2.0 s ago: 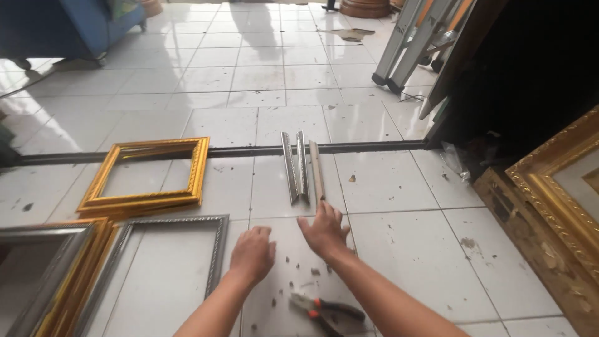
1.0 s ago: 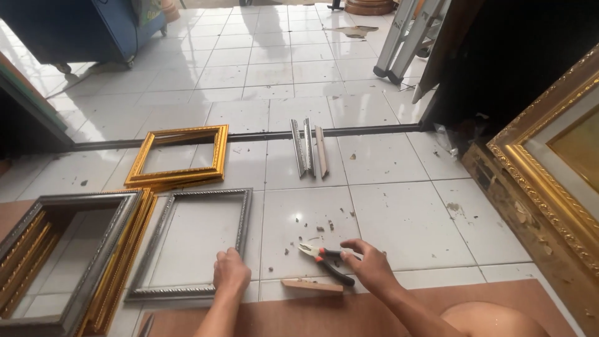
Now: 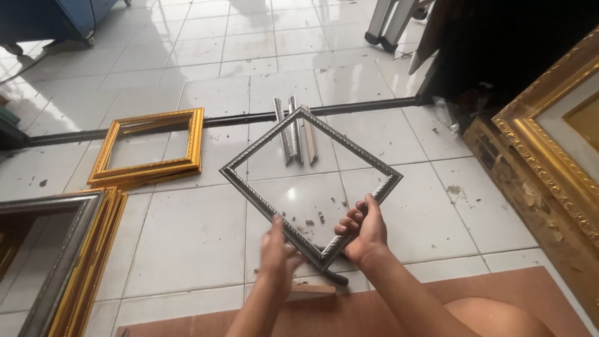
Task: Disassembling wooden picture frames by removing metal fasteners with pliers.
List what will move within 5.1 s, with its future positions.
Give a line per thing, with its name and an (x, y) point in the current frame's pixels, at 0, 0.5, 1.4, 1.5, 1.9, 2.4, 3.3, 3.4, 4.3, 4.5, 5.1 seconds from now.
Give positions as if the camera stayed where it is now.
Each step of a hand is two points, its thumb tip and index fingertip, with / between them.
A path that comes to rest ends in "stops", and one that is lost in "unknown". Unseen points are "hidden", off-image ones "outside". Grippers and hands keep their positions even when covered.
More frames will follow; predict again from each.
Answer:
silver picture frame: (312, 187) (256, 182) (264, 179) (265, 174) (288, 159) (267, 162) (281, 195) (279, 200) hidden hidden hidden
short silver frame strip: hidden hidden hidden hidden hidden hidden hidden hidden (232, 262) (250, 258) (237, 267)
long silver frame strip: hidden hidden hidden hidden hidden hidden hidden hidden (360, 208) (356, 203) (343, 200)
left hand: (277, 216)/(290, 225) (246, 224)/(281, 232) (240, 214)/(273, 226) (232, 204)/(260, 220) (268, 224)/(273, 201) (258, 204)/(268, 201) (247, 232)/(273, 243) (250, 229)/(276, 240) (235, 265)/(254, 260) (265, 261)/(275, 255) (313, 231)/(313, 224)
right hand: (367, 195)/(363, 209) (345, 195)/(324, 210) (347, 200)/(319, 209) (347, 195)/(328, 195) (347, 197)/(337, 193) (352, 195)/(327, 191) (357, 202)/(345, 224) (357, 207)/(348, 227) (361, 201)/(348, 222) (357, 199)/(342, 220) (335, 195)/(316, 198)

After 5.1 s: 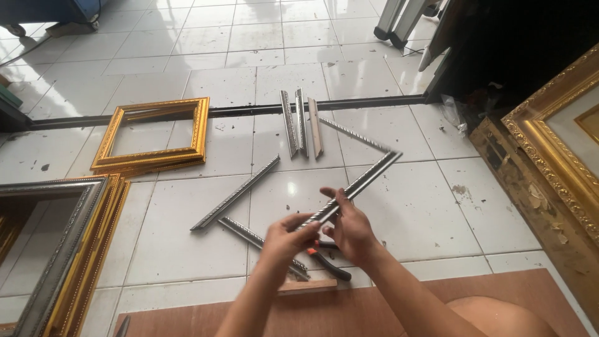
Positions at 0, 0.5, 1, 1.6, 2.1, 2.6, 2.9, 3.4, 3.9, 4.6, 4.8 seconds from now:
pliers with black and orange handles: (317, 251) (317, 251) (317, 251) (317, 251) (317, 251) (317, 251) (317, 251) (311, 239) (312, 223) (300, 235) (299, 235)
long silver frame strip: (349, 194) (292, 185) (248, 196) (254, 221) (258, 216) (243, 224) (238, 221) (227, 207) (224, 201) (219, 201) (219, 203)
short silver frame strip: (358, 137) (364, 159) (332, 169) (348, 206) (346, 211) (322, 196) (335, 207) (340, 211) stops
left hand: (319, 224)/(319, 217) (250, 197)/(253, 191) (260, 195)/(272, 194) (254, 222)/(278, 224) (255, 219)/(277, 221) (255, 224)/(257, 223) (252, 223)/(252, 218) (259, 214)/(245, 202) (259, 209)/(243, 199) stops
right hand: (341, 189)/(321, 191) (341, 186)/(323, 179) (331, 200)/(320, 184) (352, 198)/(339, 213) (356, 201)/(345, 212) (337, 212)/(336, 205) (342, 228)/(345, 211) (325, 253)/(329, 244) (325, 241)/(332, 241) (318, 242)/(327, 248) (318, 243)/(327, 250)

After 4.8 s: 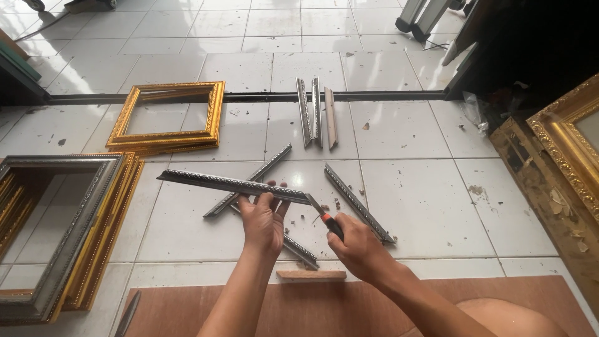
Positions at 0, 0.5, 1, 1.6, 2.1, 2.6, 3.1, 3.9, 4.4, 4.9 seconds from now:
pliers with black and orange handles: (328, 220) (331, 220) (331, 227) (327, 232) (341, 221) (334, 226) (335, 224) (333, 234) (336, 224) (335, 225)
long silver frame strip: (235, 186) (237, 186) (238, 188) (242, 187) (245, 183) (242, 181) (241, 183) (248, 181) (244, 181) (242, 178)
left hand: (272, 193)/(256, 185) (267, 185)/(267, 182) (269, 187)/(267, 185) (266, 187)/(267, 183) stops
right hand: (332, 233)/(341, 240) (333, 231)/(340, 237) (333, 233)/(325, 236) (335, 232)/(323, 238) (340, 242)/(345, 233) (333, 235)/(331, 236) (333, 234)/(335, 237) (330, 226)/(324, 232) (339, 246)/(328, 228) (338, 249)/(327, 230)

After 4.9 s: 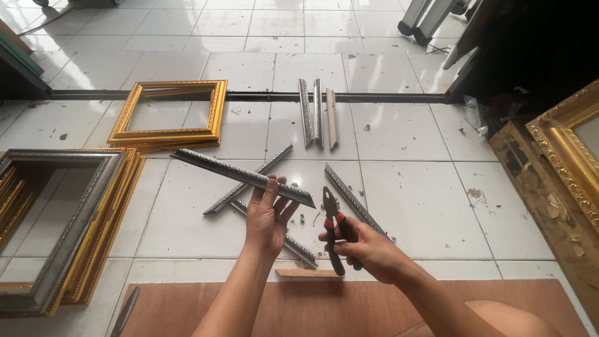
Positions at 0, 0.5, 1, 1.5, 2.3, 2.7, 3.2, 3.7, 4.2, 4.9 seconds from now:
pliers with black and orange handles: (335, 225) (335, 221) (333, 219) (333, 221) (332, 233) (332, 234) (337, 230) (339, 223) (344, 218) (343, 212)
long silver frame strip: (243, 176) (242, 176) (239, 179) (240, 180) (243, 185) (244, 185) (250, 184) (254, 182) (247, 177) (244, 174)
right hand: (338, 248)/(327, 230) (335, 237)/(326, 223) (336, 238)/(335, 236) (334, 234)/(338, 244) (334, 231)/(323, 234) (334, 230)/(327, 239) (341, 224)/(333, 226) (341, 241)/(333, 223) (333, 238)/(337, 230) (343, 238)/(333, 218)

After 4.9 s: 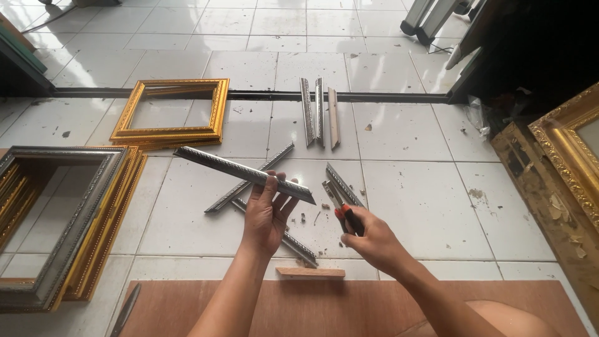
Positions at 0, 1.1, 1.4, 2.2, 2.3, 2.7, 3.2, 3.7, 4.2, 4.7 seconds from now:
pliers with black and orange handles: (343, 212) (337, 234) (341, 228) (328, 253) stops
long silver frame strip: (245, 173) (250, 176) (253, 179) (268, 180) (270, 183) (282, 196) (293, 213) (299, 209) (301, 206) (331, 207)
short silver frame strip: (358, 201) (358, 201) (358, 201) (358, 201) (358, 201) (349, 195) (311, 214) (333, 194) (331, 191) (334, 188)
left hand: (270, 179)/(272, 175) (271, 182)/(275, 175) (271, 183)/(273, 178) (297, 187)/(295, 186) (297, 191)/(295, 191) (305, 206)/(296, 201) (306, 197)/(308, 218) (291, 195)/(315, 204) (311, 219)/(304, 197) (329, 236)/(327, 196)
right hand: (343, 238)/(334, 218) (331, 225)/(331, 235) (334, 231)/(338, 243) (329, 223)/(328, 225) (345, 210)/(348, 224) (369, 224)/(370, 213) (318, 249)/(311, 240) (354, 221)/(351, 227) (341, 217)/(346, 220) (332, 215)/(331, 213)

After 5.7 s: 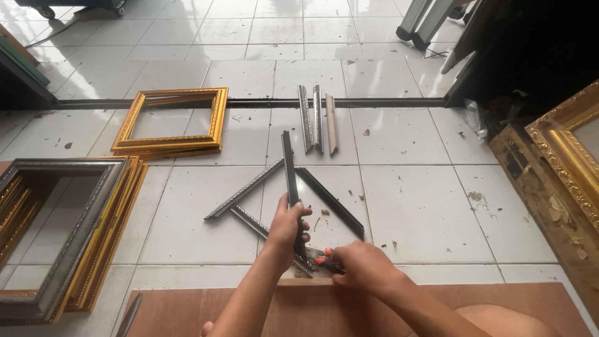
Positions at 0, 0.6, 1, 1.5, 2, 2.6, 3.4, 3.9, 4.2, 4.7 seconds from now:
pliers with black and orange handles: (326, 259) (342, 217) (336, 219) (332, 221) (334, 229) (332, 223) (351, 211) (333, 224) (339, 224) (334, 227)
long silver frame strip: (293, 195) (290, 198) (304, 204) (313, 204) (314, 197) (325, 198) (318, 206) (314, 202) (314, 204) (318, 206)
left hand: (299, 207)/(302, 193) (293, 213)/(292, 201) (303, 208)/(307, 203) (333, 226)/(324, 211) (312, 197)/(321, 206) (340, 217)/(328, 203) (310, 215)/(323, 208) (307, 214)/(320, 200) (308, 218)/(318, 203) (310, 217)/(322, 206)
right hand: (342, 276)/(343, 273) (344, 239)/(340, 228) (316, 246)/(339, 232) (335, 251)/(316, 228) (335, 237)/(346, 241) (309, 250)/(331, 235) (344, 223)/(341, 215) (336, 248)/(335, 238) (344, 247)/(331, 233) (328, 247)/(349, 238)

